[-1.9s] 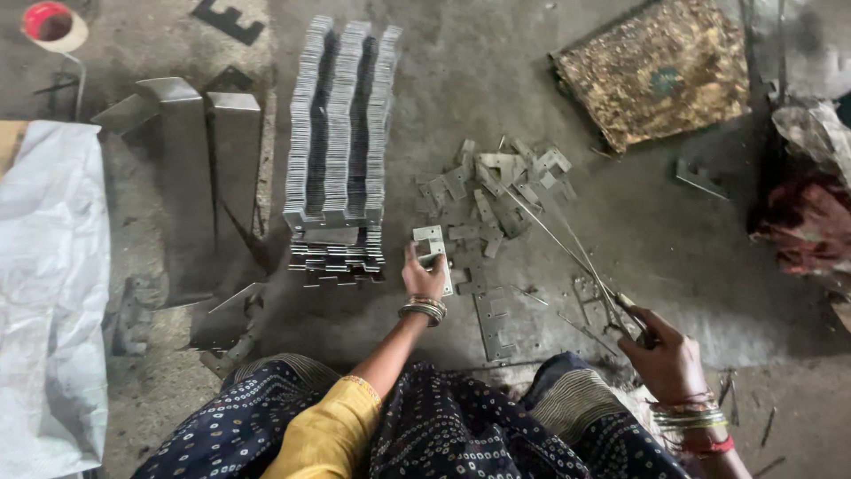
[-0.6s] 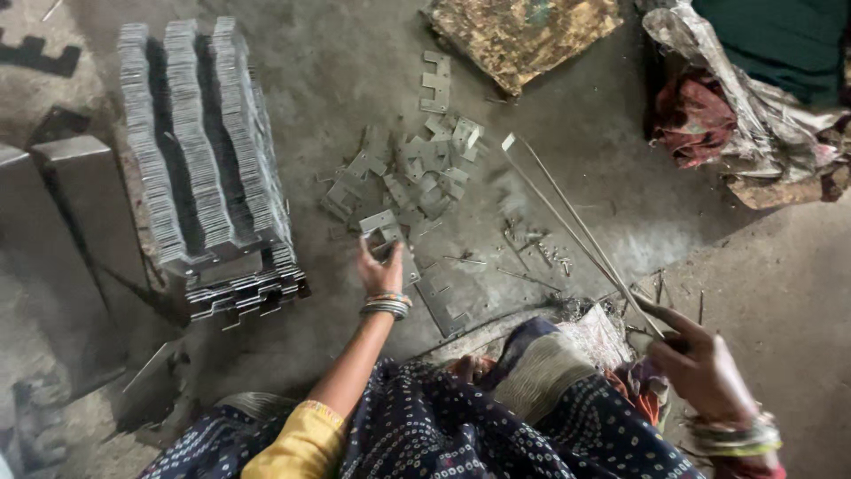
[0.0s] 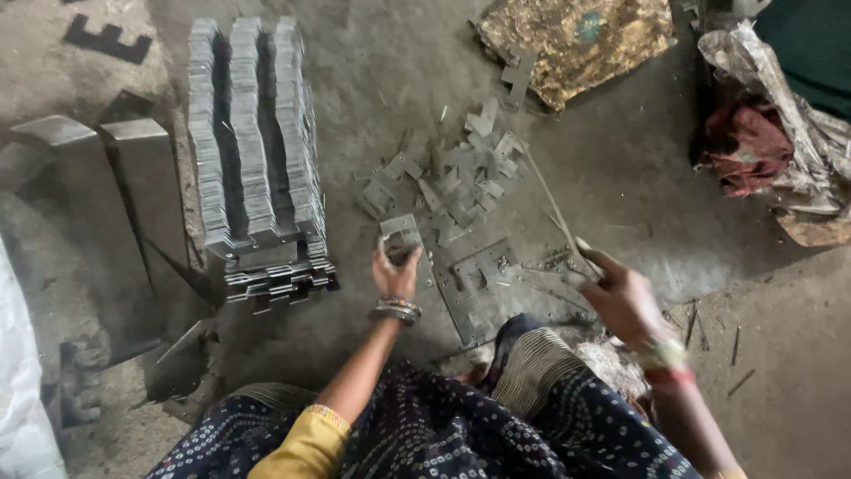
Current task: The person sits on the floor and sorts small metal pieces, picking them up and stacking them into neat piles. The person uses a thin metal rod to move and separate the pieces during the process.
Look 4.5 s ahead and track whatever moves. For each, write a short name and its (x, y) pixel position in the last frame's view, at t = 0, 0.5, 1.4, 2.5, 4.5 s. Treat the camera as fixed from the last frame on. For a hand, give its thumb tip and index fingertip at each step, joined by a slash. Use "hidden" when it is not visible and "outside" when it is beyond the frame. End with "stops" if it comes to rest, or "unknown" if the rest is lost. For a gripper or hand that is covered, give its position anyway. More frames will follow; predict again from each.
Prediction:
pair of thin hooked metal rods: (558, 213) (581, 132) (624, 192) stops
small stack of E-shaped metal plates: (403, 246) (407, 246) (413, 267) (416, 268) hidden
small dark magnet block: hidden hidden (483, 264) (518, 250) hidden
brown and white woven sack: (19, 386) (19, 386) (19, 386) (19, 386) outside
left hand: (418, 248)/(387, 234) (425, 253)/(404, 239) (423, 261)/(412, 242) (428, 261)/(414, 231) outside
right hand: (580, 278)/(586, 246) (576, 205)/(598, 177) (490, 277)/(482, 248) (520, 262)/(526, 255) (342, 150)/(321, 117)

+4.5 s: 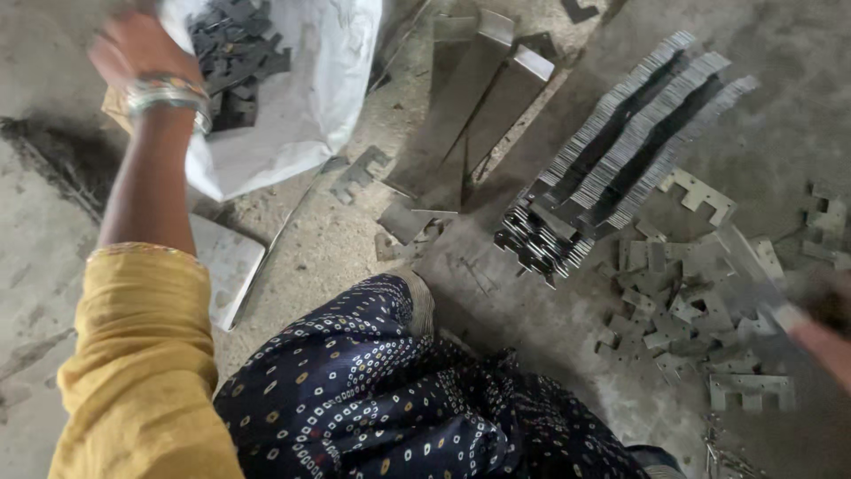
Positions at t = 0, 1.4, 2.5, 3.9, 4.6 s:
small stack of E-shaped metal plates: hidden (636, 352) (637, 362) (645, 376) (654, 384)
small dark magnet block: hidden hidden (729, 392) (766, 477) outside
left hand: (172, 52)/(161, 44) (658, 363)/(642, 329) (640, 343)/(639, 344) (657, 366)/(656, 369) (673, 360)/(675, 368)
right hand: (763, 269)/(774, 232) (733, 371)/(753, 348) (723, 402)/(741, 385) outside/(764, 474) outside/(693, 478)

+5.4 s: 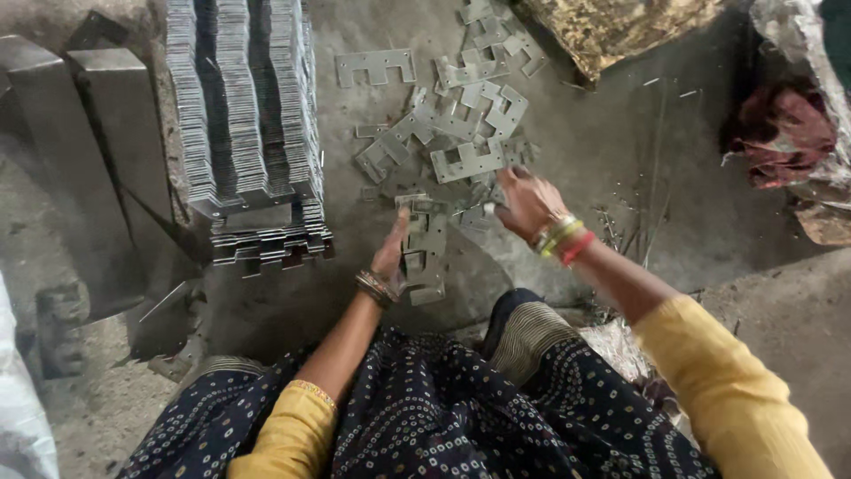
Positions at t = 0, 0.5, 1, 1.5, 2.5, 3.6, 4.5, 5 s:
small stack of E-shaped metal plates: (423, 249) (395, 247) (383, 241) (387, 248) (394, 245) (407, 239) (417, 239) (404, 235)
small dark magnet block: hidden hidden hidden hidden (417, 210) hidden (488, 198) (465, 160)
left hand: (401, 213)/(424, 214) (367, 216)/(394, 217) (367, 222)/(379, 216) (371, 221)/(387, 220) (343, 212)/(384, 207) (369, 210)/(400, 211) (379, 202)/(391, 195) (362, 205)/(401, 201)
right hand: (490, 205)/(498, 180) (461, 191)/(443, 168) (445, 219)/(447, 179) (443, 213)/(445, 182) (429, 213)/(425, 189) (515, 169)/(498, 134) (492, 203)/(482, 190) (458, 177)/(464, 159)

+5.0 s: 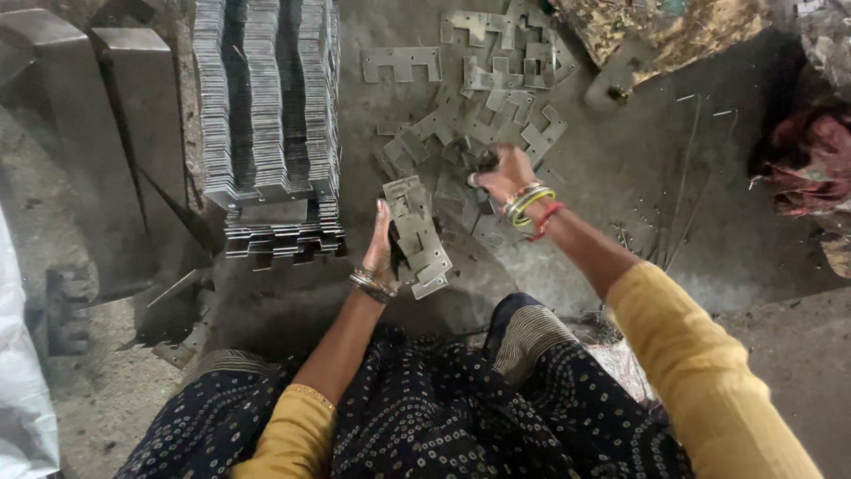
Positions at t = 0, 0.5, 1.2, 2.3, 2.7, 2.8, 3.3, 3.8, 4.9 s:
small stack of E-shaped metal plates: (418, 237) (416, 239) (423, 249) (413, 213) (404, 223) (408, 228) (389, 224) (388, 217) (442, 211)
small dark magnet block: (481, 162) (523, 192) (552, 220) hidden hidden (510, 186) hidden hidden (539, 184)
E-shaped metal plate: (618, 73) (607, 98) stops
left hand: (376, 204)/(416, 201) (367, 213)/(379, 200) (375, 217)/(380, 206) (372, 177)/(406, 174) (389, 200)/(412, 201) (390, 201)/(411, 203) (372, 205)/(389, 203) (351, 198)/(385, 193) (417, 184)/(443, 187)
right hand: (474, 179)/(480, 161) (542, 210)/(524, 195) (571, 210)/(547, 195) (467, 206)/(456, 190) (506, 215)/(487, 204) (513, 207)/(492, 188) (418, 146)/(400, 123) (420, 163)/(409, 153) (522, 205)/(523, 187)

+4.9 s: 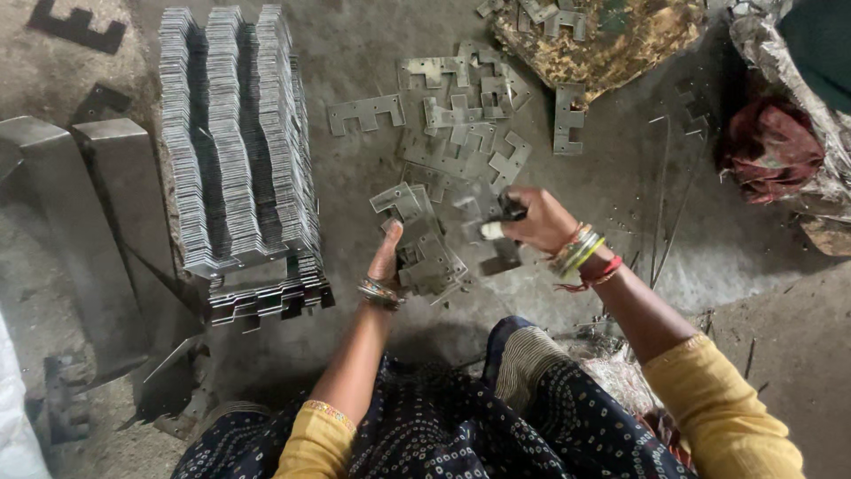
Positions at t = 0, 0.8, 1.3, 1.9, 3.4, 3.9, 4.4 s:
small stack of E-shaped metal plates: (422, 243) (396, 241) (415, 240) (399, 232) (455, 227) (445, 224) (448, 228)
small dark magnet block: (511, 208) (487, 193) (473, 184) (465, 151) hidden hidden hidden
left hand: (393, 223)/(421, 221) (359, 220)/(399, 217) (375, 226)/(405, 222) (367, 222)/(395, 216) (481, 240)/(470, 196) (400, 181)/(404, 175) (428, 225)/(425, 176)
right hand: (497, 229)/(497, 212) (458, 220)/(453, 194) (470, 199)/(470, 183) (462, 167)/(464, 149) (475, 246)/(499, 193) (458, 248)/(486, 189) (464, 246)/(458, 204)

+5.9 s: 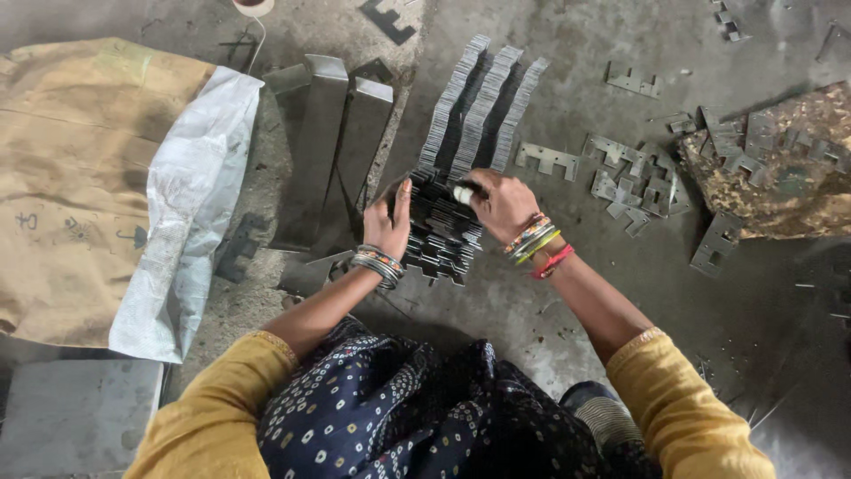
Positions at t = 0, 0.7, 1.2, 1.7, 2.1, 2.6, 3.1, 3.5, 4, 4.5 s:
small stack of E-shaped metal plates: (440, 204) (444, 210) (445, 219) (449, 221) (446, 210) (459, 213) (456, 215) (448, 217) (452, 215) (456, 215)
small dark magnet block: (471, 190) (524, 154) (537, 161) (515, 175) (490, 187) (515, 177) (503, 182) (478, 214) (484, 200) (475, 209)
left hand: (406, 183)/(407, 178) (414, 185)/(415, 185) (414, 188)/(413, 188) (418, 193)/(413, 184) (431, 189)/(414, 179) (434, 190)/(416, 183) (425, 197)/(418, 170) (424, 201)/(421, 176) (424, 201)/(428, 185) (438, 187)/(428, 170)
right hand: (468, 201)/(465, 183) (515, 163)/(520, 147) (513, 179)/(514, 162) (503, 182)/(508, 166) (481, 195)/(486, 180) (506, 182)/(513, 174) (493, 188)/(490, 173) (465, 218)/(476, 202) (468, 200)/(483, 187) (465, 209)/(490, 197)

